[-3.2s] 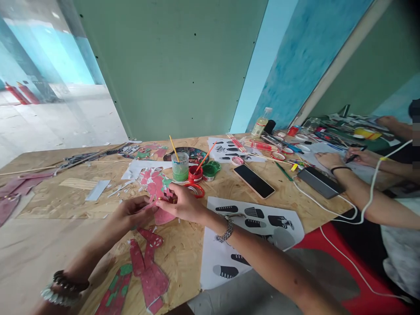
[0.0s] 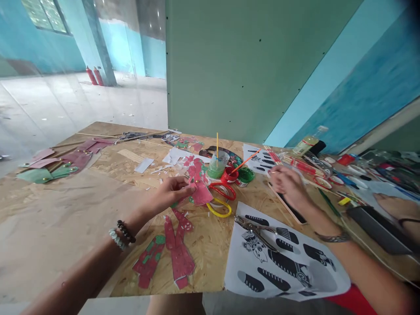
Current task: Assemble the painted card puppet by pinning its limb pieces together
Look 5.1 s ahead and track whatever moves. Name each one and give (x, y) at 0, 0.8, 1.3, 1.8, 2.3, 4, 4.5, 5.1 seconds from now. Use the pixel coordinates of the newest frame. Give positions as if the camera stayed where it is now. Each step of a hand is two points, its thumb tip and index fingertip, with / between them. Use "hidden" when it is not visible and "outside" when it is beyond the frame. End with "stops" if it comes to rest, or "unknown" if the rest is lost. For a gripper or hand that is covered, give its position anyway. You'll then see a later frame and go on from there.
red and green painted card puppet body with arm: (198, 181) (204, 186) (203, 183) (198, 182) (197, 177) (193, 192) (196, 191) (194, 189)
small brass split pin: hidden (213, 190) (211, 191) (205, 193) (203, 193) (207, 186) (207, 188) (208, 191)
left hand: (200, 190)/(190, 194) (202, 196)/(195, 201) (206, 194)/(193, 199) (204, 195)/(195, 201) (206, 190)/(196, 194) unknown
right hand: (263, 175)/(265, 176) (214, 190)/(217, 191) (213, 190)/(210, 193) (206, 193)/(206, 196) (204, 198)/(204, 194) (208, 196)/(209, 195) (211, 198)/(213, 200) (210, 202)/(211, 202)

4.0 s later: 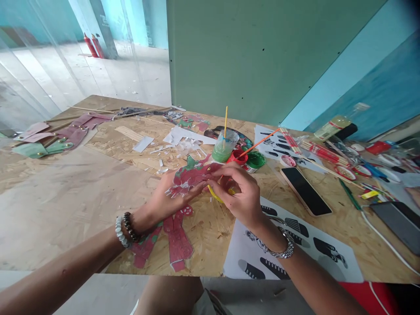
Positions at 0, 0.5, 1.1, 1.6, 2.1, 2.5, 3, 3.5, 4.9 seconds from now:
red and green painted card puppet body with arm: (192, 176) (195, 175) (193, 172) (193, 173) (195, 170) (192, 169) (192, 168) (196, 178) (193, 198)
small brass split pin: (209, 170) (208, 172) (209, 176) (208, 183) (211, 174) (210, 173) (209, 171) hidden hidden
right hand: (209, 181)/(210, 179) (212, 183)/(214, 186) (212, 188)/(212, 189) (209, 194)/(208, 194) (211, 191)/(209, 191) (212, 190)/(211, 189) (214, 187)/(210, 185) (215, 181)/(212, 179) (219, 199)/(213, 200)

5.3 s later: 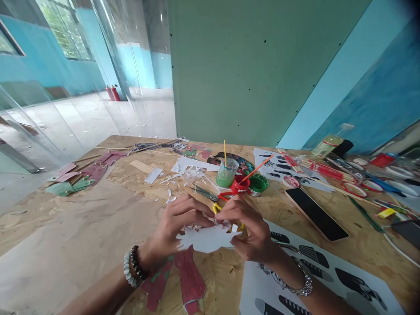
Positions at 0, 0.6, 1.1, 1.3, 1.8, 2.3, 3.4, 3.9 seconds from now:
red and green painted card puppet body with arm: (207, 237) (209, 240) (207, 238) (208, 238) (208, 240) (207, 240) (208, 209) (208, 196)
left hand: (211, 241)/(214, 231) (212, 234)/(214, 228) (212, 236)/(212, 227) (212, 235)/(213, 228) (210, 231)/(213, 227) (211, 234)/(211, 227) (210, 217)/(209, 214) (214, 214)/(205, 211)
right hand: (224, 231)/(217, 222) (222, 227)/(215, 222) (222, 223)/(215, 223) (222, 224)/(215, 223) (223, 224)/(214, 221) (225, 224)/(216, 224) (215, 216)/(215, 213) (213, 207)/(216, 205)

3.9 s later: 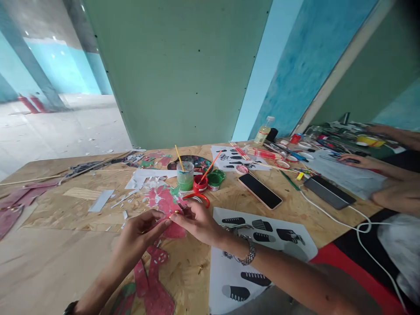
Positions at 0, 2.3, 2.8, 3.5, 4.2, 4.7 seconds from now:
red and green painted card puppet body with arm: (165, 208) (168, 203) (172, 202) (169, 202) (169, 203) (167, 210)
left hand: (174, 226)/(168, 224) (153, 211)/(160, 228) (170, 218)/(158, 236) (171, 213)/(170, 216) (154, 210)/(164, 216) (173, 227)/(162, 235)

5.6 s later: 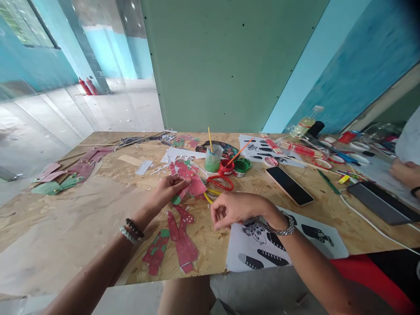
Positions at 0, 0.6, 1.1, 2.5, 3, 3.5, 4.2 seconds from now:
red and green painted card puppet body with arm: (188, 178) (195, 179) (191, 173) (192, 187) (189, 185) stops
left hand: (194, 181)/(183, 192) (197, 188)/(194, 188) (201, 189)/(193, 189) (198, 189)/(195, 178) (200, 195)/(200, 192) (200, 197)/(201, 193) (197, 194)/(197, 189)
right hand: (213, 229)/(218, 226) (206, 217)/(206, 218) (197, 199)/(200, 203) (204, 193)/(204, 194) (204, 190)/(201, 192) (205, 190)/(203, 196) (206, 188)/(201, 189)

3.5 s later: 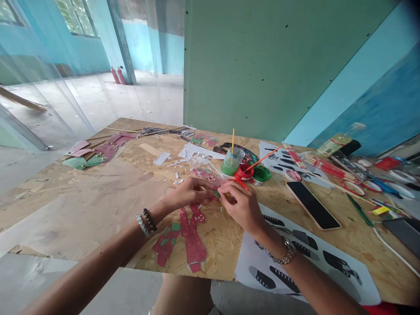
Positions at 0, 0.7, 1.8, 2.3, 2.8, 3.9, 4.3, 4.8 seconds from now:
red and green painted card puppet body with arm: (206, 184) (207, 183) (207, 182) (208, 181) (209, 180) (210, 180) stops
left hand: (216, 197)/(216, 194) (214, 194)/(213, 189) (220, 193)/(210, 193) (219, 190)/(211, 187) (215, 190)/(210, 186) (201, 172)/(208, 181) (217, 189)/(216, 190) (217, 186)/(217, 180)
right hand: (222, 191)/(219, 197) (223, 189)/(218, 190) (223, 187)/(222, 186) (222, 187)/(219, 188) (221, 189)/(217, 190) (218, 191)/(217, 188) (221, 183)/(220, 183) (221, 185)/(219, 185)

